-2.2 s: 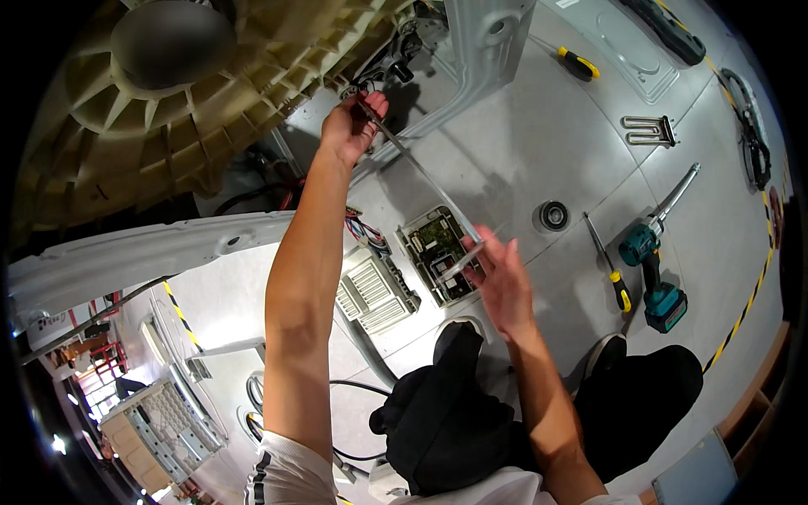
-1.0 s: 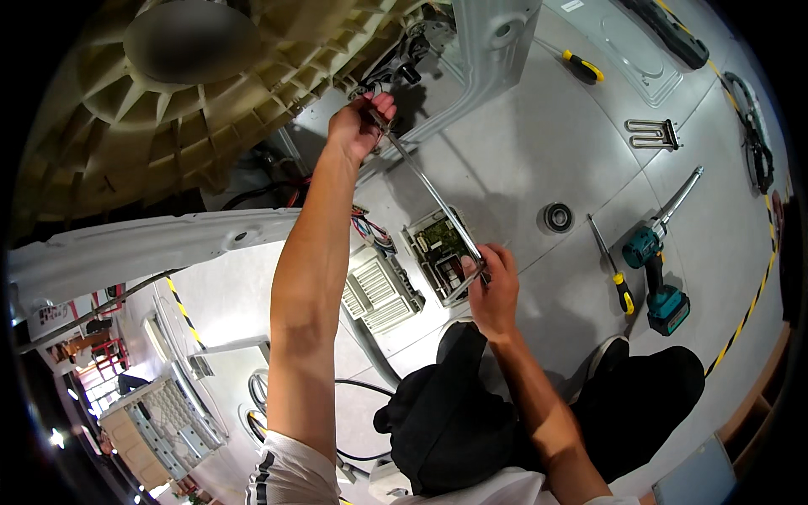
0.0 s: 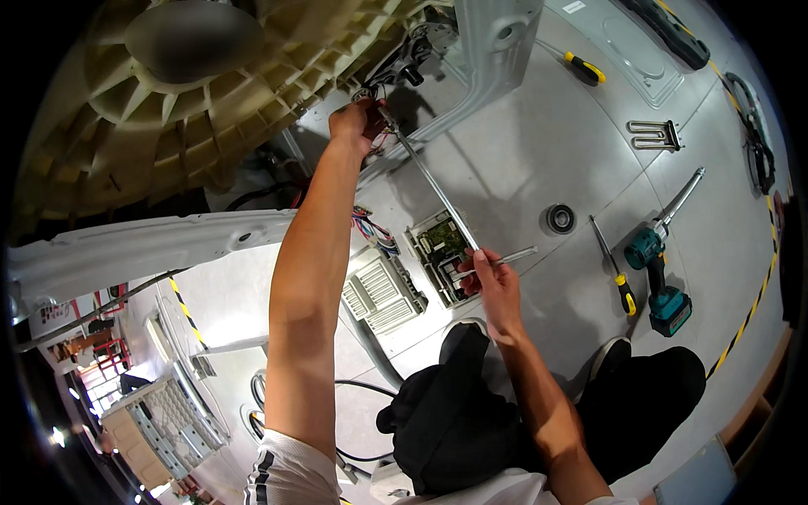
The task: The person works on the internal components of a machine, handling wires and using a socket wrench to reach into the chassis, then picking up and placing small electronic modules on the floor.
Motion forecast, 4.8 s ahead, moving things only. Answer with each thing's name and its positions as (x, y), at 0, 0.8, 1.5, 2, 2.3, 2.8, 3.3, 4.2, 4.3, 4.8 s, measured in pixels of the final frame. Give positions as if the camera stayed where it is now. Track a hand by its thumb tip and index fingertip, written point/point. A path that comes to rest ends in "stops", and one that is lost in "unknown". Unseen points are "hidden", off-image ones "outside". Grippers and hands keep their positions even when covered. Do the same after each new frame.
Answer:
steel T-handle socket wrench: (438, 189) (473, 162) (491, 151) (493, 130) (485, 130) (493, 122) stops
left hand: (367, 95)/(372, 98) (405, 81)/(415, 92) (447, 70)/(446, 77) (452, 78)/(454, 90) (461, 99)/(466, 122) (506, 120)/(501, 142) (504, 117)/(507, 135) stops
right hand: (479, 254)/(466, 253) (503, 230)/(485, 225) (515, 192)/(494, 194) (521, 183)/(509, 187) (496, 173)/(487, 188) (508, 169)/(508, 186) (514, 166)/(508, 174) (518, 158)/(498, 164) (518, 159)/(498, 165) (514, 176)/(515, 161)

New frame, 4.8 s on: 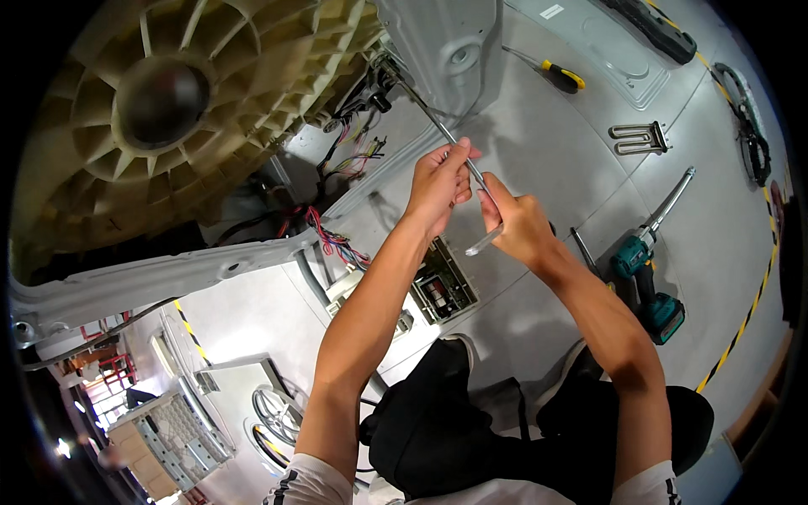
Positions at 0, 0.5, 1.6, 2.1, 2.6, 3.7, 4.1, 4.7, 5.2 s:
left hand: (467, 138)/(476, 157) (463, 128)/(474, 152) (462, 128)/(467, 155) (465, 130)/(471, 156) (464, 131)/(473, 152) (469, 121)/(477, 133) (466, 117)/(477, 129) (461, 113)/(469, 132) (462, 116)/(466, 131)
right hand: (482, 197)/(483, 182) (484, 254)/(511, 224) (509, 228)/(498, 220) (505, 217)/(491, 209) (511, 229)/(491, 226) (502, 237)/(505, 196) (543, 230)/(516, 224) (563, 226)/(517, 217) (535, 231)/(514, 238)

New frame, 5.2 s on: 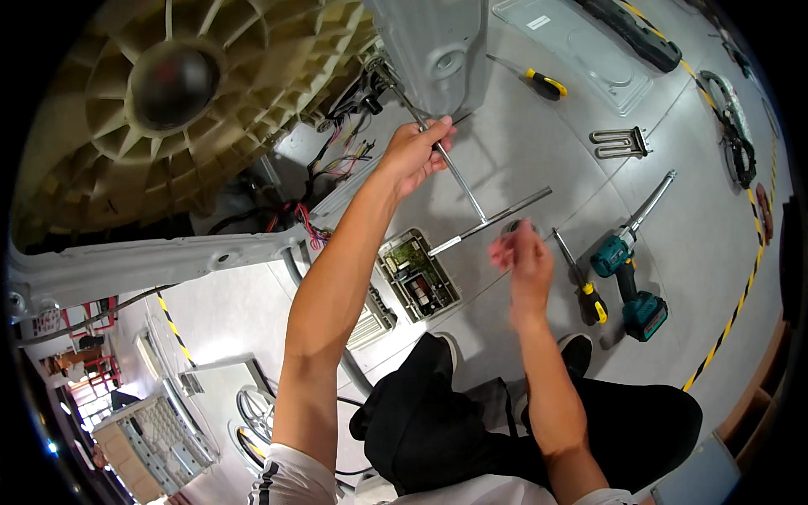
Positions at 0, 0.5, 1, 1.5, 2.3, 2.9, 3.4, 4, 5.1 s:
steel T-handle socket wrench: (441, 149) (442, 153) (445, 149) (445, 149) (452, 137) (436, 172) (419, 180) (406, 179) (388, 446)
left hand: (449, 119)/(452, 134) (450, 122)/(451, 136) (450, 117)/(452, 130) (446, 113)/(449, 125) (443, 96)/(448, 109) (437, 122)/(448, 143) (423, 136)/(430, 163) (402, 169)/(414, 191) (396, 435)/(387, 440)
right hand: (516, 227)/(496, 234) (480, 258)/(474, 245) (494, 226)/(468, 216) (485, 224)/(476, 213) (497, 251)/(502, 226) (492, 233)/(476, 254) (468, 237)/(455, 243) (511, 198)/(533, 203) (399, 70)/(383, 89)

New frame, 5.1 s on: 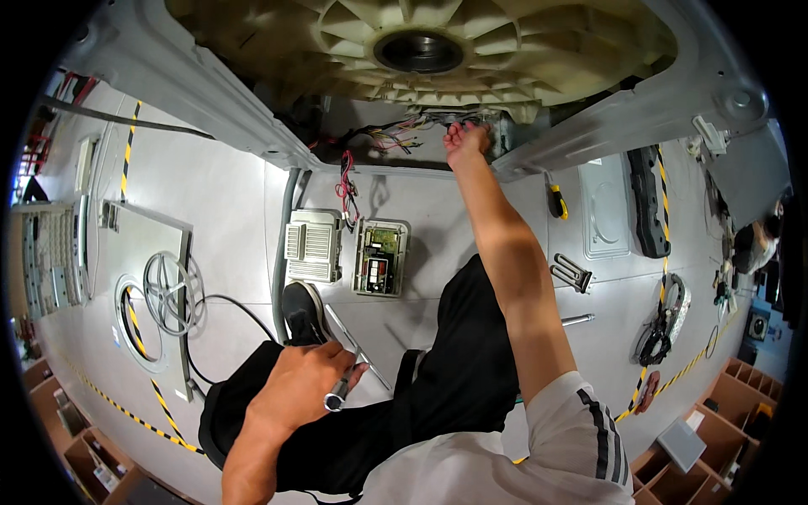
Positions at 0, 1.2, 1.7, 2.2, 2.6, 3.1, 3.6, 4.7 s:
right hand: (487, 122)/(465, 121) (489, 115)/(485, 117) (492, 118)/(479, 117) stops

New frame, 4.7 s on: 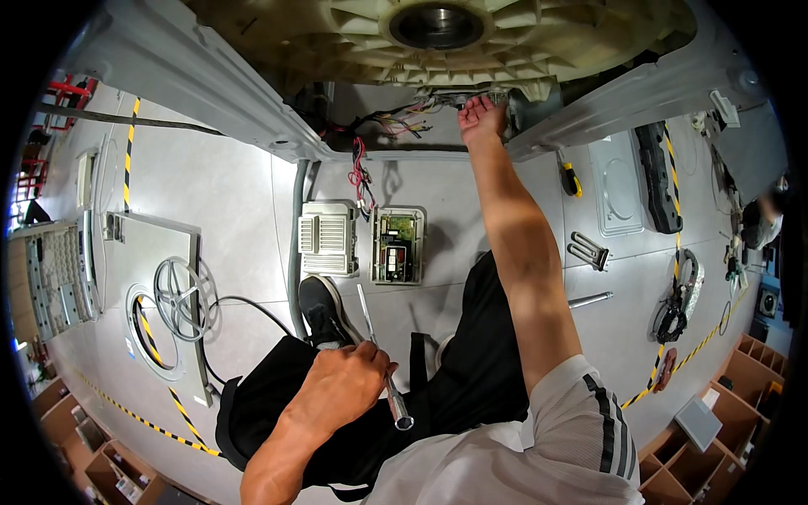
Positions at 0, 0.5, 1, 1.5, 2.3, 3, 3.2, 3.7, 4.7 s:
steel T-handle socket wrench: (386, 375) (389, 374) (386, 374) (385, 377) (386, 376) (389, 376) (389, 375) (394, 376) (402, 369)
left hand: (390, 369)/(375, 368) (393, 369)/(377, 366) (390, 369)/(375, 365) (392, 372)/(376, 367) (391, 370)/(376, 366) (392, 368)/(377, 365) (393, 369)/(377, 365) (395, 368)/(378, 366) (409, 362)/(390, 365)
right hand: (495, 98)/(484, 97) (506, 98)/(488, 94) (501, 98)/(487, 96) (499, 95)/(487, 97) (493, 95)/(485, 96) (498, 94)/(488, 97) (493, 96)/(484, 99) (494, 96)/(490, 97) (383, 215)/(383, 227)

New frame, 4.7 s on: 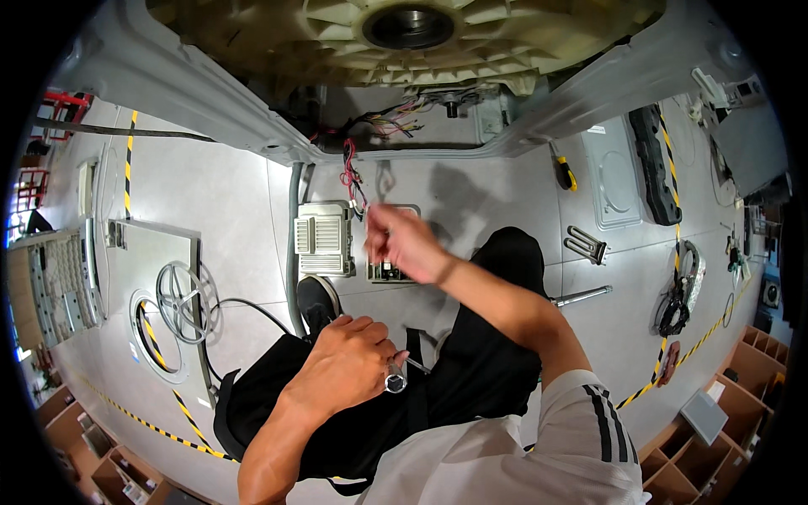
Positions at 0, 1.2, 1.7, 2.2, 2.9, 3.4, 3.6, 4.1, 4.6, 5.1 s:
steel T-handle socket wrench: (391, 364) (416, 387) (426, 397) (430, 404) (432, 414) (433, 419) (433, 422) (432, 418) (398, 374) (517, 270)
small metal bolt: hidden (412, 252) (430, 243) (421, 233) (412, 223) (401, 211) (394, 213) hidden hidden hidden
left hand: (398, 357)/(380, 360) (408, 379)/(399, 376) (414, 388)/(407, 388) (413, 394)/(407, 394) (410, 405)/(409, 405) (411, 414)/(408, 416) (410, 415)/(409, 416) (408, 405)/(406, 406) (408, 355)/(398, 345) (414, 354)/(418, 330)
right hand: (371, 214)/(371, 226) (416, 227)/(404, 231) (429, 229)/(424, 231) (412, 219)/(412, 221) (408, 230)/(409, 221) (400, 218)/(394, 207) (399, 215)/(390, 207) (412, 228)/(407, 220) (388, 335)/(377, 321) (538, 228)/(538, 217)

